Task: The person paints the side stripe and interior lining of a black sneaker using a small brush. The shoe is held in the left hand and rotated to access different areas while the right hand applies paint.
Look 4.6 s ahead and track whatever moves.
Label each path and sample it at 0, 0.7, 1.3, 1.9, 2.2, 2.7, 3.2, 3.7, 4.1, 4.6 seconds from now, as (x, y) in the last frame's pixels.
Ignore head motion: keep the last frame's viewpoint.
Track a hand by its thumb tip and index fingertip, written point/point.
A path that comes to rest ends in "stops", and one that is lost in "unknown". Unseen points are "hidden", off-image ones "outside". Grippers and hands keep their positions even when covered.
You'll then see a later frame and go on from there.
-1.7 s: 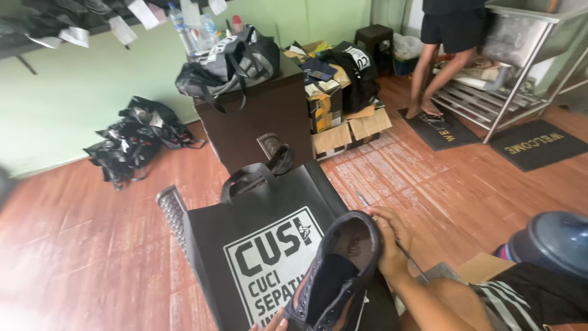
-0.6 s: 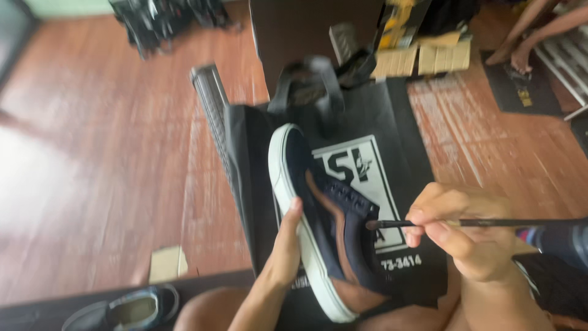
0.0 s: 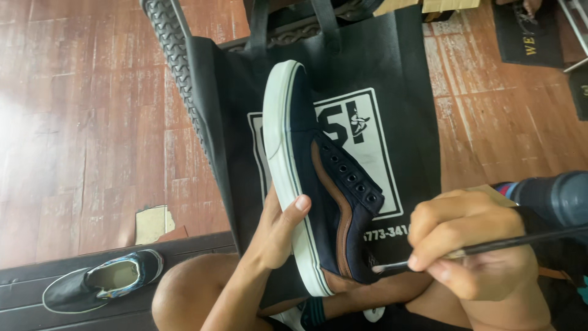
black sneaker with brown stripe: (322, 184) (326, 194) (311, 192) (328, 182) (327, 183) (330, 184) (328, 187) (328, 196) (330, 191) (330, 189)
thin black paintbrush: (487, 247) (521, 232) (502, 229) (465, 245) (471, 229) (473, 248) (496, 243) (518, 246) (507, 251) (495, 243)
left hand: (306, 195)/(304, 156) (313, 194)/(308, 158) (294, 187)/(283, 168) (313, 189)/(306, 151) (312, 189)/(309, 154) (318, 194)/(310, 156) (318, 195)/(310, 151) (316, 191)/(305, 149) (319, 194)/(305, 151) (319, 197)/(305, 154)
right hand: (422, 257)/(417, 268) (430, 218)/(415, 224) (425, 232)/(407, 226) (424, 256)/(415, 241) (426, 233)/(417, 225) (433, 261)/(422, 252) (431, 258)/(420, 254) (423, 265)/(414, 261) (426, 269)/(416, 264) (418, 253)/(410, 248)

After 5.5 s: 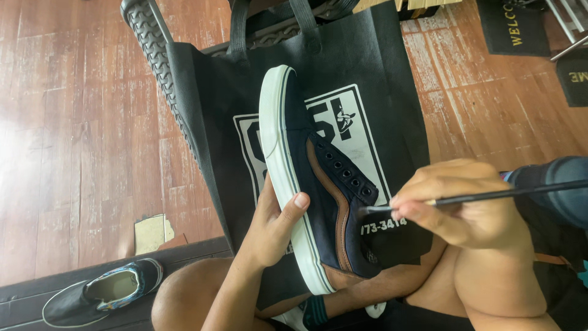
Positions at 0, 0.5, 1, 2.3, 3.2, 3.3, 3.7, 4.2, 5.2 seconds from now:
thin black paintbrush: (476, 197) (464, 265) (460, 256) (470, 231) (484, 220) (489, 218) (498, 219) (492, 251) (481, 228)
right hand: (401, 206)/(395, 211) (397, 274)/(391, 264) (394, 256)/(392, 247) (400, 240)/(394, 236) (404, 242)/(394, 236) (415, 242)/(404, 238) (414, 244)/(408, 241) (410, 280)/(404, 279) (411, 251)/(403, 248)

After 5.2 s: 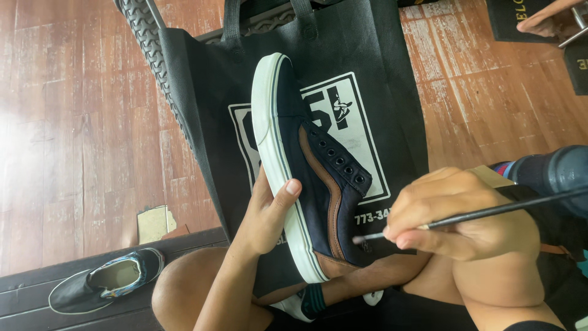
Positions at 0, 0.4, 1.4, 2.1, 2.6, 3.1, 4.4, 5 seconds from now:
black sneaker with brown stripe: (309, 173) (310, 175) (310, 176) (268, 166) (313, 145) (337, 206) (343, 188) (346, 188)
thin black paintbrush: (472, 215) (483, 213) (475, 219) (502, 171) (482, 143) (453, 118) (463, 224) (472, 216)
left hand: (297, 179)/(293, 150) (296, 181)/(290, 146) (297, 181)/(291, 146) (210, 191)/(242, 135) (325, 187)/(308, 157) (218, 318)/(288, 246) (303, 285)/(295, 205) (307, 288)/(299, 210)
right hand: (401, 239)/(394, 236) (401, 250)/(394, 251) (393, 252)/(385, 251) (455, 131)/(422, 125) (451, 127)/(443, 73) (421, 117)/(398, 66) (392, 227)/(379, 221) (397, 210)/(387, 209)

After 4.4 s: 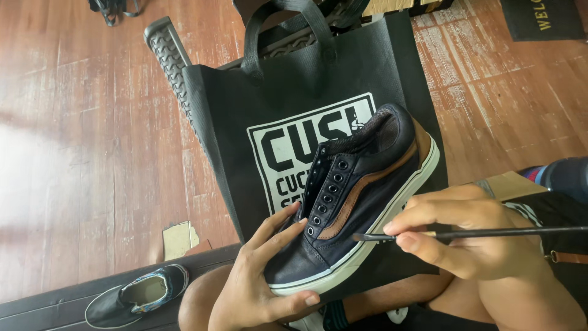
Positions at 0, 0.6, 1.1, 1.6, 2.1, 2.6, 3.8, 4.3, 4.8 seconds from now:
thin black paintbrush: (473, 234) (481, 225) (485, 230) (499, 212) (521, 194) (529, 181) (512, 200) (504, 201) (506, 211)
right hand: (402, 238)/(390, 232) (407, 221)/(397, 220) (403, 218)/(395, 206) (426, 201)/(413, 188) (447, 183)/(439, 174) (462, 169)/(452, 166) (452, 197)/(441, 190) (452, 192)/(440, 186) (442, 215)/(430, 205)

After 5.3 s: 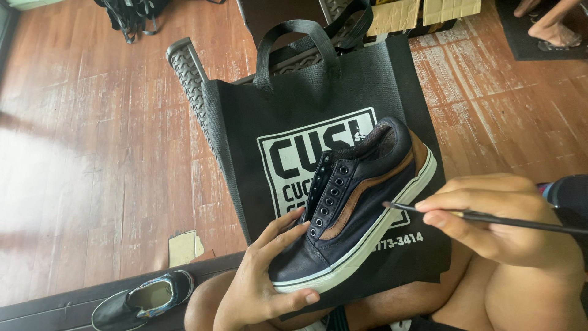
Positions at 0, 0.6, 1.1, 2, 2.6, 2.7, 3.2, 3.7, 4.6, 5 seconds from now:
thin black paintbrush: (492, 219) (487, 222) (488, 214) (490, 215) (495, 203) (501, 194) (477, 213) (472, 222) (465, 239) (471, 233)
right hand: (432, 218)/(422, 209) (420, 219)/(409, 208) (423, 217)/(414, 208) (433, 215)/(429, 209) (435, 203)/(426, 193) (449, 181)/(443, 177) (423, 206)/(418, 202) (416, 215)/(413, 214) (404, 228)/(402, 231) (411, 225)/(404, 224)

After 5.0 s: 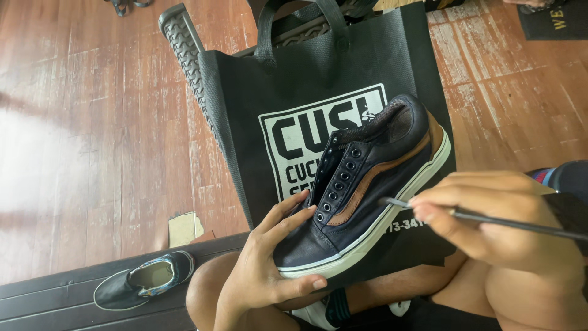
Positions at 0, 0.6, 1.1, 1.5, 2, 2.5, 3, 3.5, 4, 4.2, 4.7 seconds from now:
black sneaker with brown stripe: (361, 188) (362, 190) (362, 189) (361, 189) (361, 188) (361, 189) (360, 188) (360, 188) (368, 192) (366, 186) (371, 140)
thin black paintbrush: (489, 219) (518, 192) (522, 179) (530, 169) (502, 209) (499, 207) (504, 198) (520, 177) (508, 128) (473, 149) (520, 165)
left hand: (325, 284)/(315, 207) (326, 286)/(316, 209) (325, 284)/(315, 208) (326, 285)/(316, 208) (325, 284)/(315, 208) (324, 284)/(314, 207) (325, 285)/(315, 208) (325, 284)/(315, 206) (325, 285)/(311, 206) (345, 295)/(312, 200) (198, 185)/(202, 117)
right hand: (423, 210)/(415, 208) (463, 173)/(453, 174) (474, 167)/(465, 166) (483, 153)/(474, 153) (448, 192)/(439, 192) (447, 197)/(437, 195) (453, 182)/(443, 190) (465, 162)/(457, 164) (468, 95)/(439, 93) (434, 115)/(427, 99) (493, 129)/(506, 92)

